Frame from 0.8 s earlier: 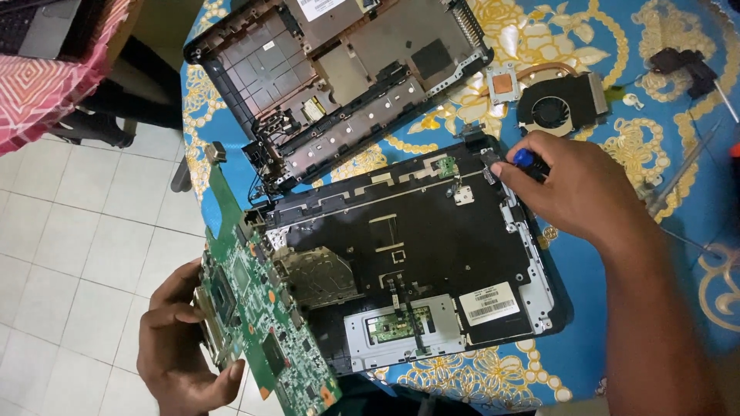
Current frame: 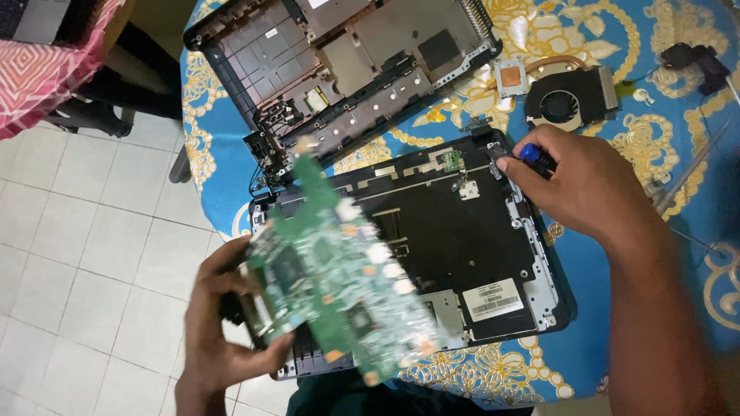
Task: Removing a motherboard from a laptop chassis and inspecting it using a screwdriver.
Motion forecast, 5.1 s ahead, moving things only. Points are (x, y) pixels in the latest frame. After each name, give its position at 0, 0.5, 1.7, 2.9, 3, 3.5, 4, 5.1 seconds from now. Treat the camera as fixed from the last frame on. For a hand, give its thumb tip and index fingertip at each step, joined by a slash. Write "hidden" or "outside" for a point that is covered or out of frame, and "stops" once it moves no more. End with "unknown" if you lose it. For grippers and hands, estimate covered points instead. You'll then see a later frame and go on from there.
green laptop motherboard: (317, 277) (405, 259) (451, 243) (460, 244) (459, 245) (459, 247) (461, 247) (441, 233)
left hand: (290, 336)/(253, 282) (371, 310)/(347, 256) (414, 290)/(394, 240) (415, 290)/(401, 233) (416, 291)/(401, 234) (414, 292)/(398, 243) (415, 291)/(396, 235) (394, 276)/(383, 219)
right hand: (506, 166)/(523, 165) (503, 164)/(517, 160) (504, 167)/(513, 156) (521, 163)/(518, 145) (522, 164)/(518, 144) (525, 165)/(516, 140) (524, 167)/(512, 143) (520, 169)/(511, 139)

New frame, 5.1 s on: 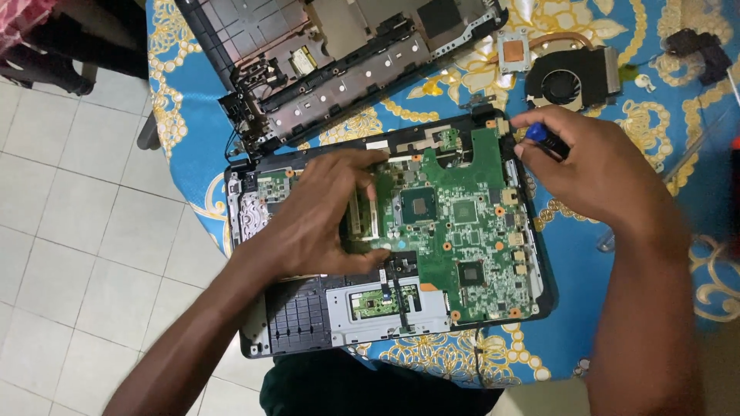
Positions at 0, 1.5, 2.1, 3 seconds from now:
green laptop motherboard: (435, 215) (437, 210) (440, 210) (421, 209)
left hand: (383, 258)/(373, 198) (387, 258)/(371, 201) (391, 255)/(377, 197) (309, 238)/(285, 157)

